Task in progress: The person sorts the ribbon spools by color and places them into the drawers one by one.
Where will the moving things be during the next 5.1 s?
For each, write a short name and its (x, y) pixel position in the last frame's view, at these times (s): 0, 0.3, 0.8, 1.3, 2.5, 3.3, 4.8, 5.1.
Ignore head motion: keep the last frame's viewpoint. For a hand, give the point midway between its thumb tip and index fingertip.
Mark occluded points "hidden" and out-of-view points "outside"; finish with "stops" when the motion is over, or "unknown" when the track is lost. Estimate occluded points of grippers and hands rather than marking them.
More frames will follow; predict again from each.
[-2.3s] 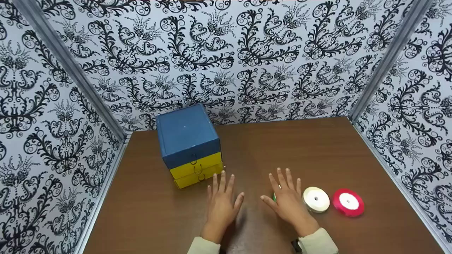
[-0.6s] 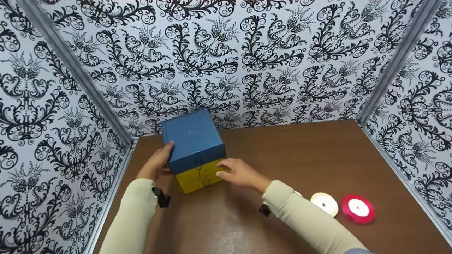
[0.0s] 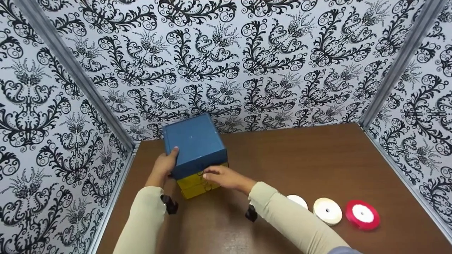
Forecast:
blue plastic drawer: (200, 164) (200, 164) (200, 164) (200, 162) (201, 169) (203, 175) (207, 184) (208, 185)
right hand: (204, 178) (201, 174) (195, 173) (195, 176) (202, 187) (205, 197) (212, 215) (214, 218)

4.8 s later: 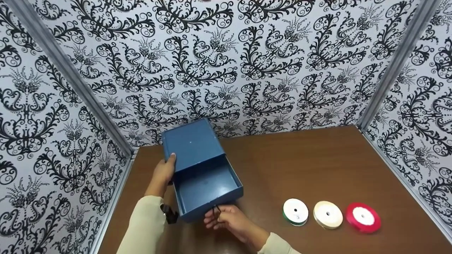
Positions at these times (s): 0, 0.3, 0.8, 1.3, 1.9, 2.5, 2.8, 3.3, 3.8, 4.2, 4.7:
green ribbon spool with white face: (295, 212) (295, 212) (295, 212) (295, 212) (295, 212) (295, 212) (295, 211) (293, 208) (282, 192) (268, 172) (243, 163)
right hand: (212, 221) (214, 224) (215, 231) (221, 231) (264, 208) (286, 209) (287, 213) (287, 210) (276, 194) (262, 177) (237, 170)

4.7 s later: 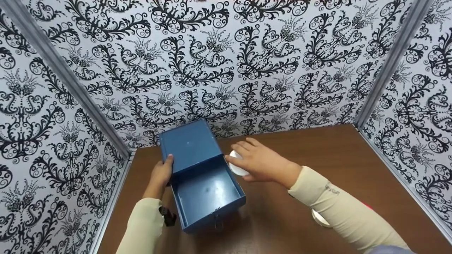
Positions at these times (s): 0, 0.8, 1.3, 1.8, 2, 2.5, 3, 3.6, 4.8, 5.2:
green ribbon spool with white face: (241, 163) (203, 179) (202, 189) (204, 192) (204, 193) (205, 191) (204, 185) stops
right hand: (235, 170) (199, 189) (198, 198) (201, 201) (201, 202) (203, 199) (214, 192) (249, 183) (223, 229) (217, 230)

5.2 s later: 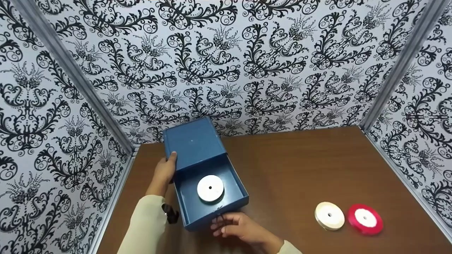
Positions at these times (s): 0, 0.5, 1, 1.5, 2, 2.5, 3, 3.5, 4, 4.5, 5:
blue plastic drawer: (210, 193) (208, 189) (206, 182) (203, 176) (201, 168) stops
yellow plastic drawer: hidden hidden hidden hidden (197, 181) (197, 181) (197, 181) (197, 181) (203, 179) (205, 183) (205, 188)
right hand: (219, 230) (216, 224) (211, 209) (205, 193) (202, 183) (201, 180) (216, 181) (207, 188) (204, 192) (206, 197) (209, 206)

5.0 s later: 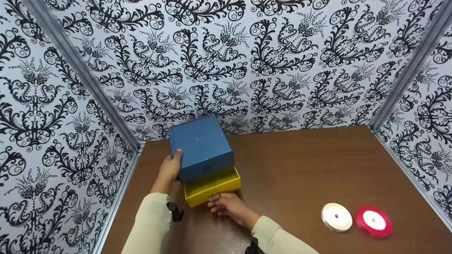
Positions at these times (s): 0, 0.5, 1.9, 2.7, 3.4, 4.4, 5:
yellow plastic drawer: (211, 187) (213, 190) (217, 199) (218, 203) stops
right hand: (214, 204) (217, 213) (225, 231) (228, 241) (246, 233) (315, 205) (325, 215)

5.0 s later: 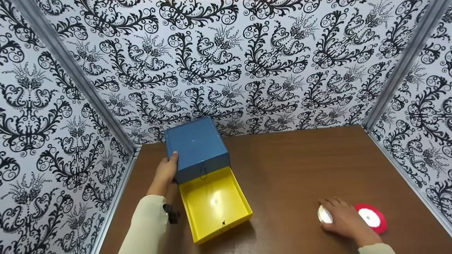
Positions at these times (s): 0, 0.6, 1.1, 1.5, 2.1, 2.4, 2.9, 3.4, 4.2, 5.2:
cream ribbon spool: (331, 214) (329, 214) (312, 210) (295, 204) (270, 194) (259, 192) (246, 191) (234, 189) (221, 194) (213, 198)
right hand: (321, 214) (322, 215) (306, 210) (289, 206) (266, 199) (256, 198) (243, 198) (231, 197) (218, 202) (210, 201)

